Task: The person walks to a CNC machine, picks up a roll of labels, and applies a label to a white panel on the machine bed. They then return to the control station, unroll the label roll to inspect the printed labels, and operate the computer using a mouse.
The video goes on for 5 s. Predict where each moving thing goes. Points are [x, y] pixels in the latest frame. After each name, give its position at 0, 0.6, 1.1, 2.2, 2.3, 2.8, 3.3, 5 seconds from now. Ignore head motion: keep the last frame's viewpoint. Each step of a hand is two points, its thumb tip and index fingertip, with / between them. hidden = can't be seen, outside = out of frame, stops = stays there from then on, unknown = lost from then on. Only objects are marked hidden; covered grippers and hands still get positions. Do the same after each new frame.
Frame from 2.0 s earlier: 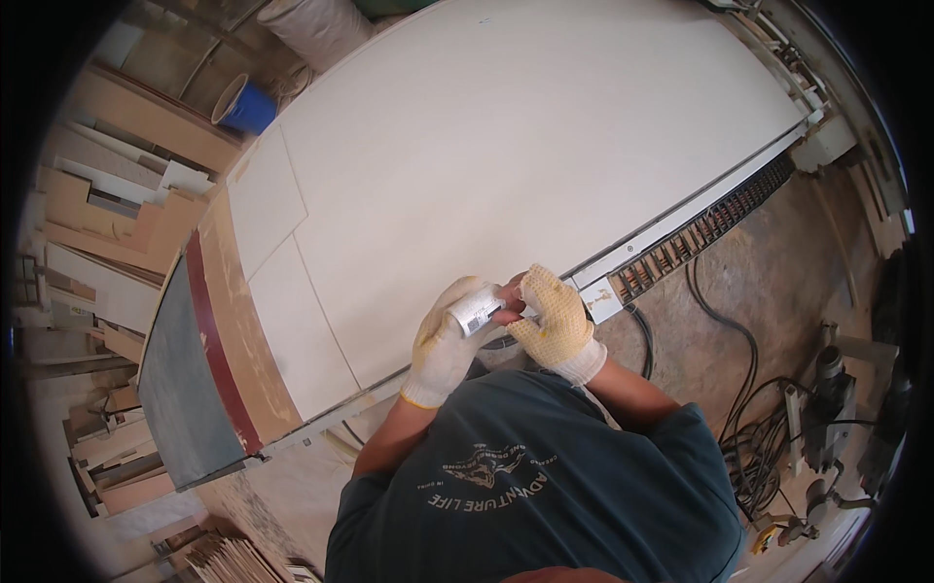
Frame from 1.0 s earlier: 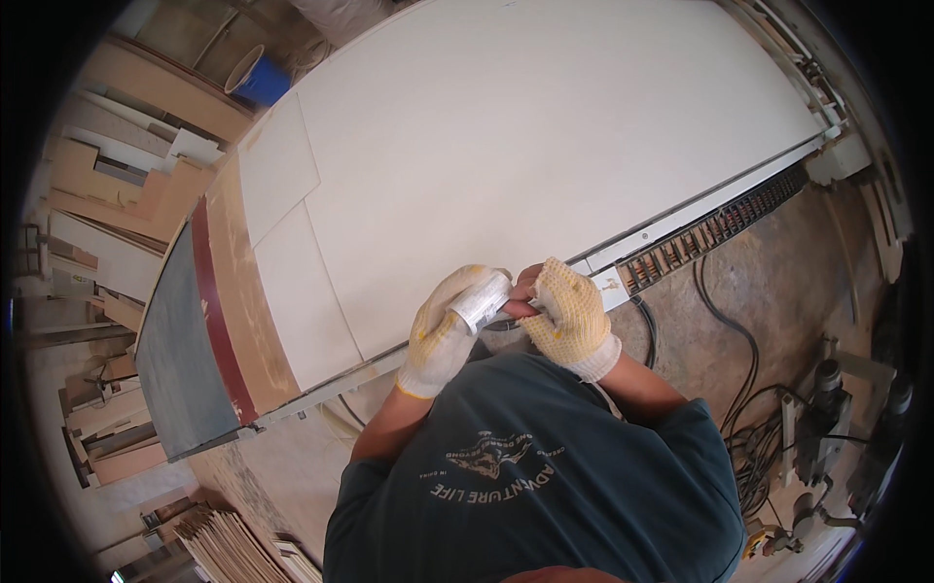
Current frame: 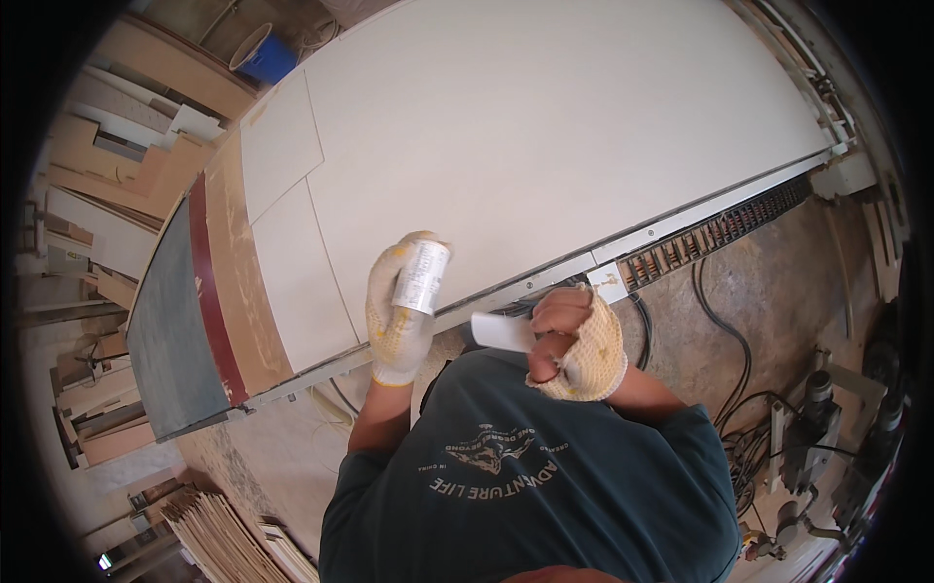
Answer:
roll of printed labels: [422, 275] [469, 251] [485, 228] [500, 201] [502, 203] [417, 392] [323, 508] [325, 543]
small white printed label: [501, 332] [552, 266] [621, 181] [647, 104] [647, 104] [647, 104] hidden hidden
left hand: [416, 304]/[410, 248] [462, 250]/[465, 237] [495, 242]/[492, 217] [511, 216]/[506, 193] [513, 215]/[508, 194] [400, 389]/[414, 376] [329, 523]/[310, 497] [318, 558]/[319, 529]
right hand: [528, 346]/[543, 349] [558, 265]/[558, 265] [637, 196]/[635, 191] [553, 177]/[564, 148] [529, 219]/[531, 189] [453, 387]/[442, 361] [317, 503]/[322, 491] [339, 546]/[325, 533]

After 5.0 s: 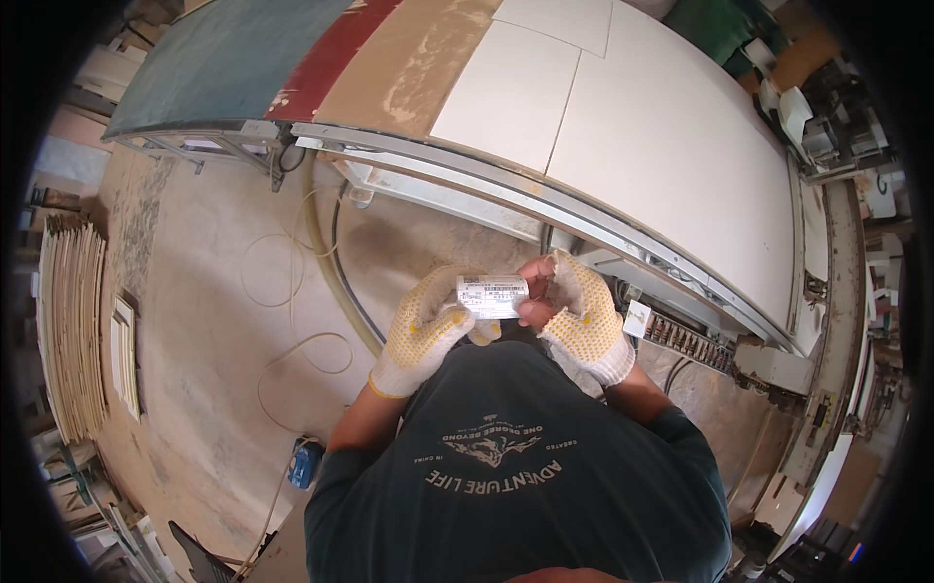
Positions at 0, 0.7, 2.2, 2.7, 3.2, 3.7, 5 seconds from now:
roll of printed labels: [492, 296] [496, 342] [503, 428] [417, 424] [291, 344] [234, 211] [242, 174]
left hand: [475, 312]/[478, 274] [485, 372]/[475, 312] [497, 460]/[479, 408] [453, 464]/[381, 387] [321, 373]/[280, 282] [245, 230]/[253, 169] [227, 163]/[304, 131]
right hand: [516, 312]/[520, 278] [517, 352]/[521, 320] [540, 436]/[547, 421] [455, 457]/[435, 416] [340, 334]/[299, 324] [265, 195]/[242, 185] [269, 191]/[274, 150]

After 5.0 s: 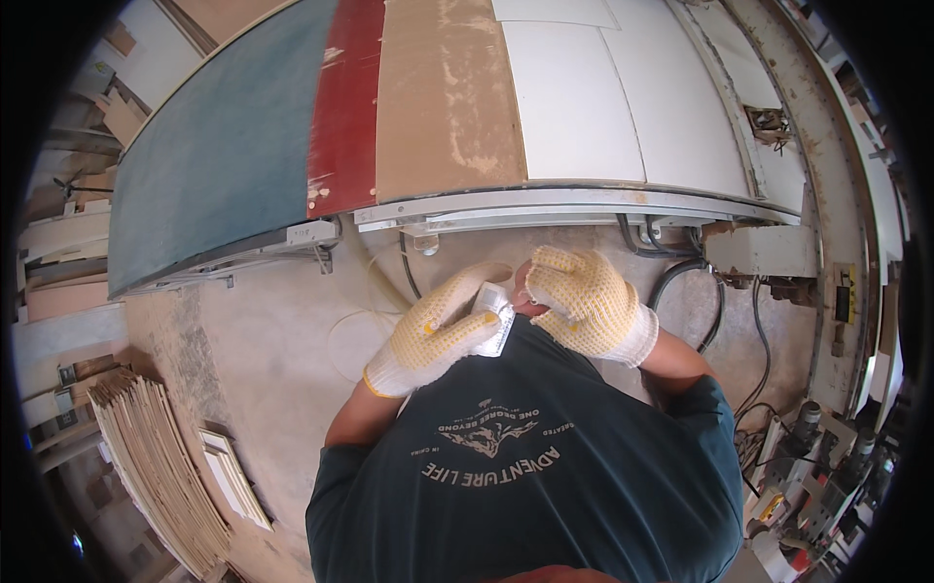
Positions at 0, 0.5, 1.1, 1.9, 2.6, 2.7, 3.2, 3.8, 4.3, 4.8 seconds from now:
roll of printed labels: [492, 319] [557, 346] [593, 374] [340, 479] [222, 507] [206, 495] [161, 465] [145, 458] [150, 462] [200, 513]
left hand: [496, 321]/[502, 270] [573, 355]/[563, 296] [607, 402]/[597, 328] [356, 490]/[344, 452] [218, 520]/[216, 483] [205, 510]/[200, 475] [167, 472]/[159, 455] [144, 466]/[147, 438] [144, 469]/[150, 448] [192, 520]/[210, 503]
right hand: [523, 322]/[517, 299] [586, 340]/[580, 320] [621, 376]/[630, 362] [366, 497]/[356, 490] [217, 474]/[213, 468] [210, 476]/[205, 469] [165, 463]/[150, 459] [145, 458]/[135, 452] [154, 465]/[148, 458] [209, 522]/[208, 522]

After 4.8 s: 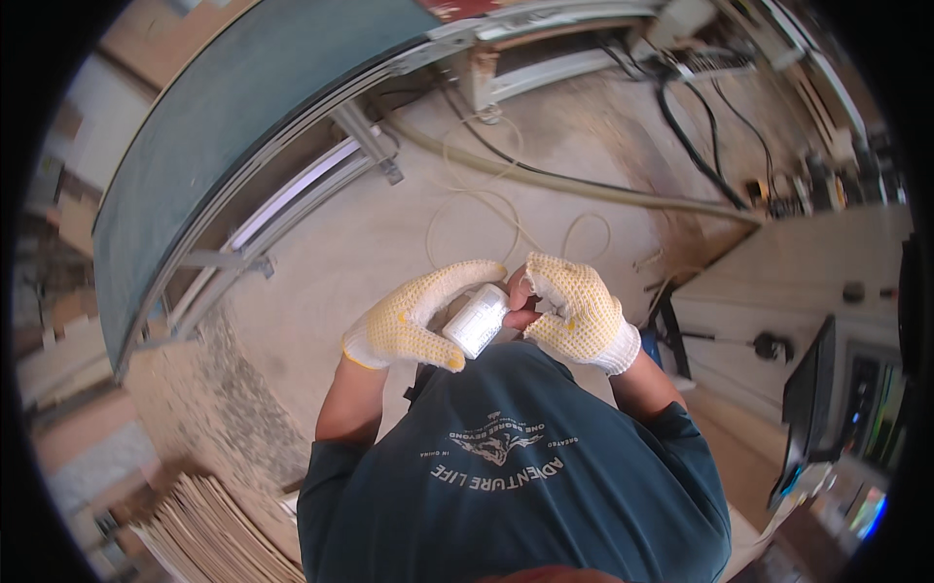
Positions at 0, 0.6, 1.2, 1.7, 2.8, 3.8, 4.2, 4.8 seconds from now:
roll of printed labels: [476, 321] [671, 347] [737, 255] [786, 246] [784, 203] [785, 195] [775, 197] [762, 190]
small white printed label: hidden hidden hidden [826, 261] [834, 259] [863, 286] hidden [902, 307]
left hand: [457, 371]/[492, 274] [665, 378]/[678, 316] [737, 270]/[742, 247] [797, 235]/[778, 241] [777, 170]/[784, 185] [784, 193]/[779, 169] [774, 192]/[769, 175] [765, 188]/[756, 168]
right hand: [507, 331]/[515, 309] [683, 354]/[692, 347] [746, 271]/[753, 269] [787, 278]/[799, 283] [817, 280]/[824, 280] [860, 304]/[868, 304] unknown

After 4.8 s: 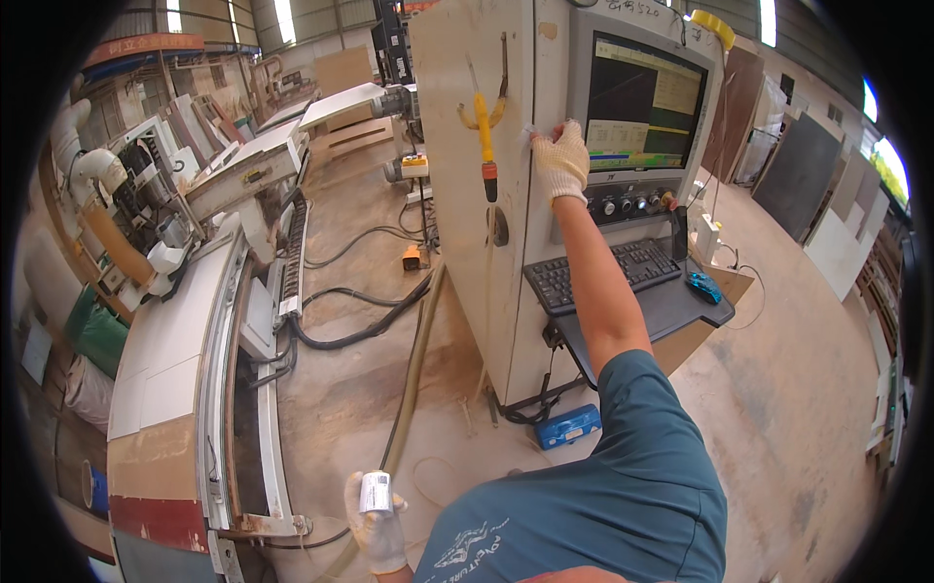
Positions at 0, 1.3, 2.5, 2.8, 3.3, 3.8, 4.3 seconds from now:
roll of printed labels: [376, 493] [410, 453] [433, 480] [431, 473] [431, 461] [423, 470] [407, 478]
small white printed label: [528, 137] [500, 141] stops
left hand: [372, 516]/[356, 473] [392, 469]/[395, 450] [451, 504]/[414, 456] [457, 501]/[416, 454] [452, 499]/[408, 440] [403, 491]/[375, 455] [355, 511]/[330, 473]
right hand: [533, 136]/[557, 134] [426, 471]/[400, 433] [434, 442]/[436, 491] [457, 459]/[433, 479] [450, 484]/[425, 436] [467, 474]/[438, 433] [477, 464]/[445, 422]

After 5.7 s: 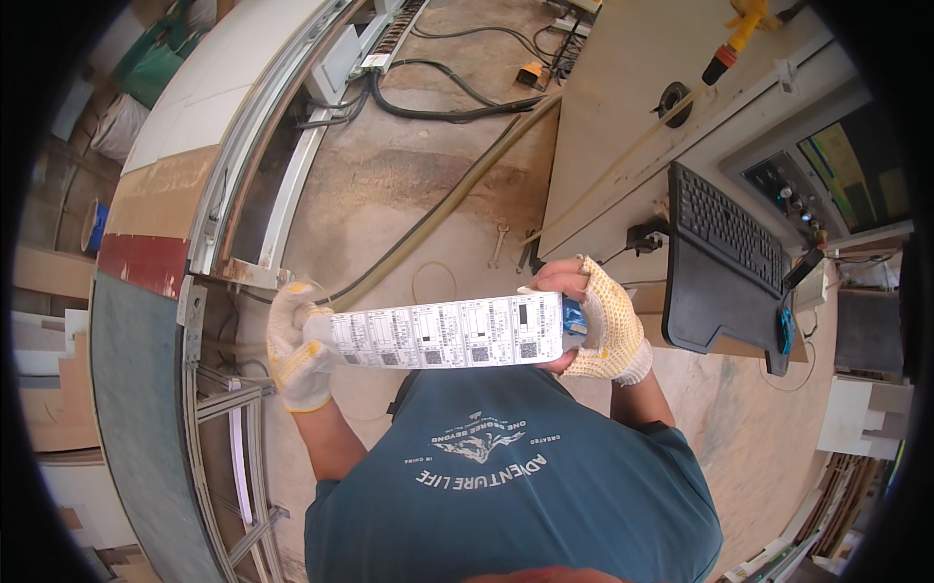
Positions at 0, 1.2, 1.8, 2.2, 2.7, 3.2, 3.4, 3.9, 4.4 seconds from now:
left hand: [319, 349]/[299, 283] [325, 353]/[308, 286] [317, 364]/[305, 297] [317, 362]/[307, 301] [317, 359]/[306, 297] [307, 351]/[292, 290] [307, 351]/[290, 290] [284, 347]/[265, 287] [278, 340]/[260, 283]
right hand: [532, 358]/[536, 292] [537, 364]/[541, 292] [529, 365]/[526, 290] [525, 362]/[523, 281] [527, 358]/[522, 277] [528, 348]/[529, 270] [527, 348]/[527, 270] [551, 343]/[558, 269] [570, 343]/[580, 272]

